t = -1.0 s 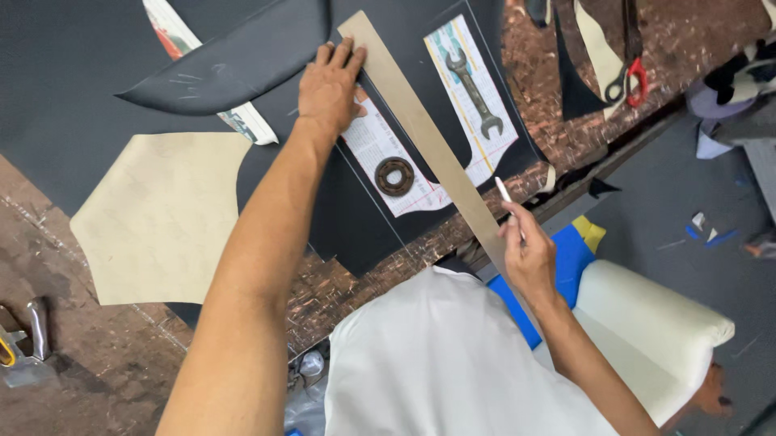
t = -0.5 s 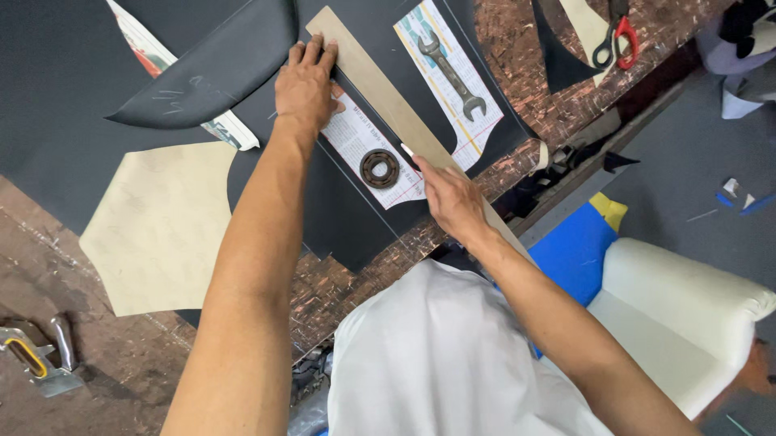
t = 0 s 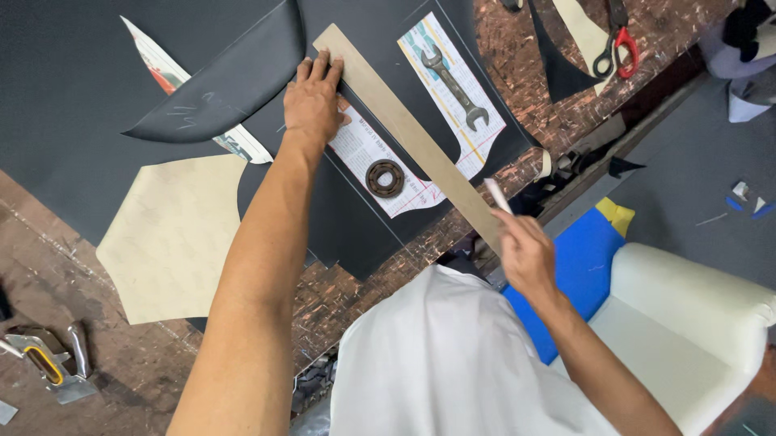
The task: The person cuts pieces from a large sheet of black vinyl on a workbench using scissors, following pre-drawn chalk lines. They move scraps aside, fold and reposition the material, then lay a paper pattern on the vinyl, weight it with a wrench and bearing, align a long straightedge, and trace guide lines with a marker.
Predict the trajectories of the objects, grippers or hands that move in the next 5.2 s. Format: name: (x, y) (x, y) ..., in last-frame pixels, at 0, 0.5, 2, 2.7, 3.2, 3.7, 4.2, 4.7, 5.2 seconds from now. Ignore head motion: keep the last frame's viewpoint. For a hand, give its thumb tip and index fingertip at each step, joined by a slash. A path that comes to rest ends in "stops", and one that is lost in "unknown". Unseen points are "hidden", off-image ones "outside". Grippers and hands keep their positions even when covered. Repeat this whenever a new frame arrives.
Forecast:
white marking pen: (500, 199) (524, 217) (518, 221) (518, 219) (519, 221) (518, 221) (517, 220) (527, 202) (453, 122)
left hand: (343, 126)/(339, 57) (389, 110)/(361, 49) (403, 121)/(368, 42) stops
right hand: (502, 233)/(492, 209) (496, 257)/(513, 224) (491, 261)/(508, 227) (492, 259)/(507, 226) (492, 260)/(508, 227) (492, 261)/(507, 228) (491, 260)/(506, 228) (506, 234)/(514, 209) (472, 143)/(460, 120)

